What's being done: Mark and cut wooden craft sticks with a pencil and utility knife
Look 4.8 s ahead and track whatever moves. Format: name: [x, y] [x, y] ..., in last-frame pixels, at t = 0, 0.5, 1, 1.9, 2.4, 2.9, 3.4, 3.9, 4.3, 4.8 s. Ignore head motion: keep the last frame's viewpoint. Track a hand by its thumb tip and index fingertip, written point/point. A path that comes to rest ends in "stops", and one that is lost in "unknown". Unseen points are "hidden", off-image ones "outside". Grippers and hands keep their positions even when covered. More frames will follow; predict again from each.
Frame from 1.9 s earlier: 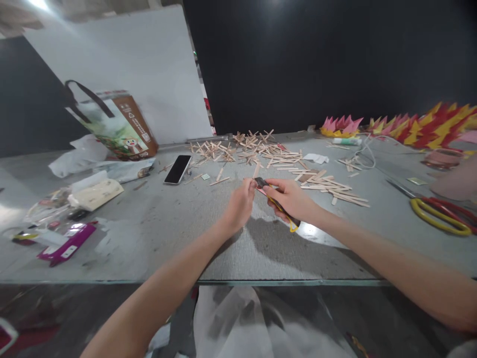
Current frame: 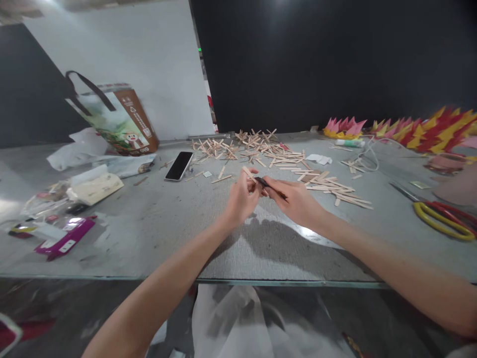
yellow and black utility knife: [273, 189] [268, 187] [268, 187] [283, 198] [277, 189] [268, 188] [269, 191] [279, 194] [284, 198] [278, 187]
right hand: [269, 190]/[258, 183] [270, 192]/[260, 183] [271, 192]/[260, 183] [269, 185]/[266, 191] [268, 190]/[260, 186] [271, 192]/[262, 184] [270, 193]/[261, 191] [265, 190]/[263, 199] [270, 184]/[266, 188] [268, 188]/[261, 186]

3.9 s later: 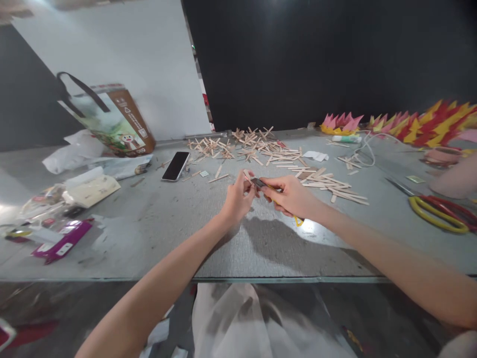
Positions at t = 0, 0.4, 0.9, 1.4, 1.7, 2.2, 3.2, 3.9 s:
yellow and black utility knife: [274, 192] [279, 196] [273, 185] [271, 188] [269, 189] [269, 190] [281, 194] [281, 178]
wooden craft stick: [248, 177] [247, 174] [247, 171] [249, 173] [251, 175] [250, 175] [248, 176] [258, 185]
left hand: [257, 186]/[255, 178] [259, 181]/[254, 175] [261, 181]/[253, 172] [259, 186]/[256, 174] [258, 188]/[258, 177] [255, 190]/[260, 181] [263, 179]/[254, 173] [272, 192]/[268, 174]
right hand: [260, 189]/[259, 197] [265, 183]/[261, 187] [263, 186]/[256, 185] [266, 188]/[255, 183] [267, 189]/[257, 183] [265, 191]/[262, 197] [266, 181]/[265, 187] [261, 183]/[268, 193]

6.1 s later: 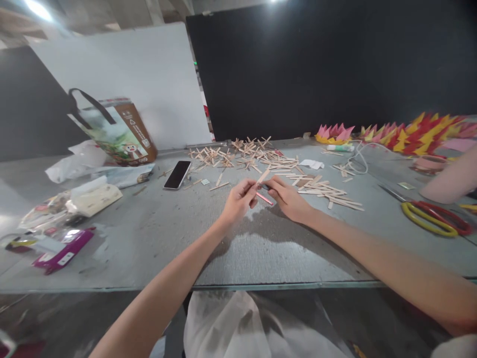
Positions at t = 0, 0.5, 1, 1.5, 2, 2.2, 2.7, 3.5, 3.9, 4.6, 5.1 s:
yellow and black utility knife: [268, 187] [268, 187] [263, 188] [242, 167] [241, 173] stops
red pencil: [262, 197] [262, 197] [261, 197] [251, 186] stops
wooden craft stick: [262, 179] [262, 178] [253, 176] [234, 158] [233, 165] stops
left hand: [262, 184]/[260, 190] [262, 185]/[260, 190] [258, 184]/[256, 190] [236, 161]/[237, 169] [235, 167]/[236, 176] [234, 168]/[236, 177] [234, 169]/[236, 178] [236, 169]/[237, 180] stops
right hand: [269, 191]/[258, 188] [269, 192]/[259, 190] [263, 189]/[255, 188] [242, 167]/[233, 165] [241, 174]/[233, 171] stops

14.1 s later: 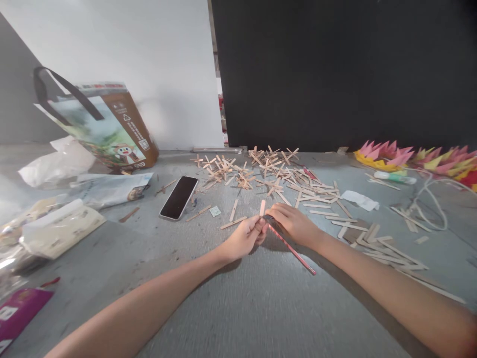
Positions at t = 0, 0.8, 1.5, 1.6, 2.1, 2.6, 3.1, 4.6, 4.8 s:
yellow and black utility knife: [271, 220] [270, 220] [269, 220] [271, 221] [270, 222] [275, 224] [281, 226] [286, 220] [285, 219]
wooden craft stick: [262, 210] [261, 209] [260, 210] [261, 210] [262, 211] [263, 212] [251, 207] [267, 213] [265, 214]
left hand: [266, 220]/[261, 233] [266, 219]/[261, 236] [266, 219]/[260, 234] [267, 221]/[261, 236] [269, 222]/[261, 237] [269, 221]/[264, 238] [261, 213]/[259, 211] [264, 218]/[267, 232] [262, 215]/[266, 229]
right hand: [268, 225]/[264, 218] [269, 224]/[264, 217] [269, 223]/[263, 217] [269, 225]/[263, 217] [269, 225]/[264, 218] [279, 213]/[271, 211] [268, 230]/[270, 224] [280, 213]/[268, 202] [277, 212]/[267, 205]

